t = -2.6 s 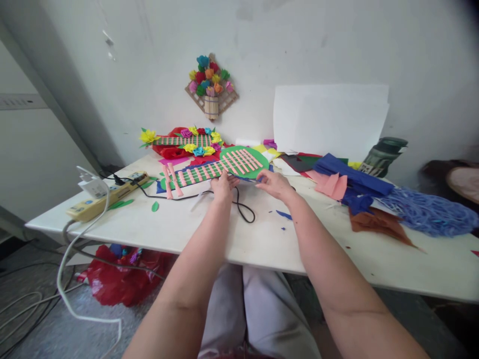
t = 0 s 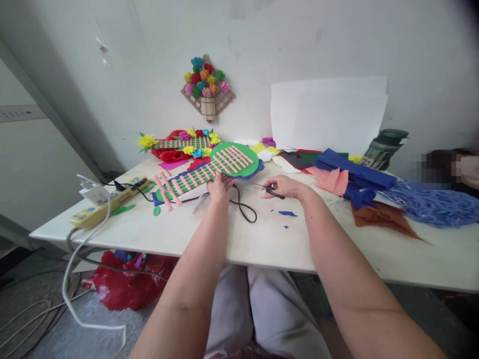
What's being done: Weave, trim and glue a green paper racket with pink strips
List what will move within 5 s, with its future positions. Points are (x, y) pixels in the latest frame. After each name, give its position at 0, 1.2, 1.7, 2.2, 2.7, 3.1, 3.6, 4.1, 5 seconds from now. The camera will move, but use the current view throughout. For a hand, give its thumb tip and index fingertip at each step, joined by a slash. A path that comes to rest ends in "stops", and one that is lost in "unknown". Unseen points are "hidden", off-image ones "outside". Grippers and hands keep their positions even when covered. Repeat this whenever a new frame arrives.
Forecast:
black-handled scissors: (266, 188) (266, 187) (263, 186) (263, 186) (262, 183) (262, 184) (270, 184) (276, 183) (255, 186)
right hand: (262, 198)/(263, 192) (266, 198)/(260, 189) (265, 196)/(260, 187) (266, 195)/(260, 187) (268, 189)/(261, 183) (266, 193)/(262, 185) (272, 193)/(268, 184) (272, 194)/(269, 186) (258, 196)/(253, 190)

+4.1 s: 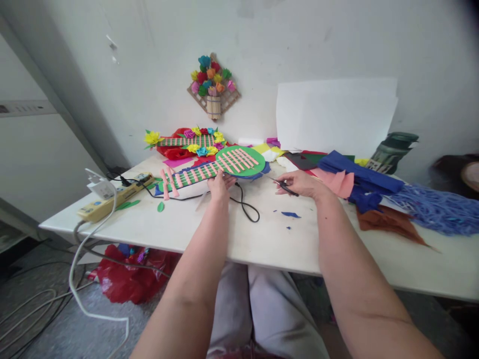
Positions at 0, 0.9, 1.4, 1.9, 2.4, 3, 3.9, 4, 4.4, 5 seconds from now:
black-handled scissors: (280, 183) (258, 186) stops
right hand: (276, 194)/(273, 186) (261, 196)/(256, 190) (258, 197)/(256, 191) (260, 193)/(259, 193) (261, 196)/(259, 192) (262, 195)/(257, 189) (263, 195)/(259, 188) (262, 195)/(259, 189) (265, 191)/(259, 186) (260, 197)/(259, 190)

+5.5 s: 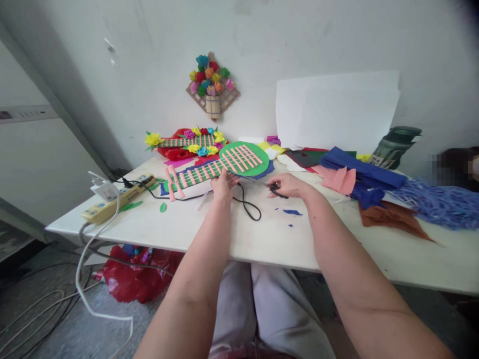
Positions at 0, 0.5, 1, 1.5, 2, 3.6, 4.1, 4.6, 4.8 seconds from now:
green paper racket with pink strips: (222, 167) (221, 167) (224, 166) (238, 166) (241, 167) (234, 169) stops
black-handled scissors: (269, 185) (269, 185) (276, 171) (299, 166) (298, 167) (275, 172) (271, 177) (281, 182) (277, 189)
left hand: (225, 168)/(227, 167) (224, 167)/(226, 167) (226, 168)/(228, 168) (235, 165)/(238, 171) (243, 167)/(246, 178) unknown
right hand: (269, 197)/(267, 189) (268, 196)/(261, 184) (266, 178)/(266, 167) (287, 166)/(294, 165) (287, 165)/(294, 163) (275, 176)/(272, 169) (267, 184)/(267, 172) (274, 192)/(278, 182) (276, 200)/(274, 191)

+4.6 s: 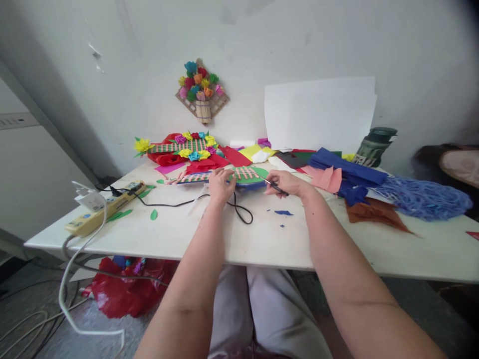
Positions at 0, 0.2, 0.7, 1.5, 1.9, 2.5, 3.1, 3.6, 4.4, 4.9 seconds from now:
green paper racket with pink strips: (228, 176) (228, 175) (228, 176) (227, 165) (226, 165) (231, 178) stops
black-handled scissors: (271, 184) (268, 191) (265, 186) (270, 173) (268, 172) (267, 177) (273, 179) (273, 179) (272, 183) (273, 179)
white hot glue gun: (207, 188) (207, 188) (206, 185) (215, 179) (181, 182) (176, 188) stops
left hand: (236, 178)/(236, 174) (239, 182)/(241, 177) (199, 182)/(206, 178) (210, 185)/(206, 179) (177, 187)/(172, 182) (238, 182)/(236, 164) (249, 188)/(249, 180) (245, 176)/(243, 174) stops
right hand: (265, 194)/(268, 185) (267, 202)/(265, 193) (259, 192)/(252, 176) (265, 182)/(260, 166) (265, 182)/(259, 166) (264, 186)/(256, 173) (272, 187)/(261, 180) (274, 189)/(262, 179) (271, 193)/(257, 181) (274, 188)/(260, 181)

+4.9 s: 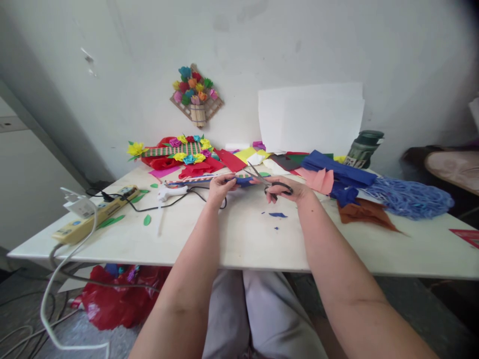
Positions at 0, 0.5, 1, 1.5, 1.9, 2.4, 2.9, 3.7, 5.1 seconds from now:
black-handled scissors: (266, 182) (268, 174) (272, 170) (276, 170) (274, 171) (271, 172) (267, 174) (267, 181) (263, 194)
left hand: (238, 180)/(236, 177) (242, 183)/(240, 186) (240, 181)/(237, 185) (239, 181)/(238, 186) (243, 186)/(242, 184) (244, 191)/(243, 184) (241, 189)/(241, 184) (237, 183)/(238, 184) (238, 184)/(238, 184)
right hand: (268, 191)/(253, 184) (269, 180)/(259, 177) (273, 178)/(265, 170) (270, 174)/(268, 172) (268, 176)/(266, 173) (264, 176)/(262, 174) (258, 180)/(259, 173) (259, 187)/(257, 177) (263, 205)/(256, 198)

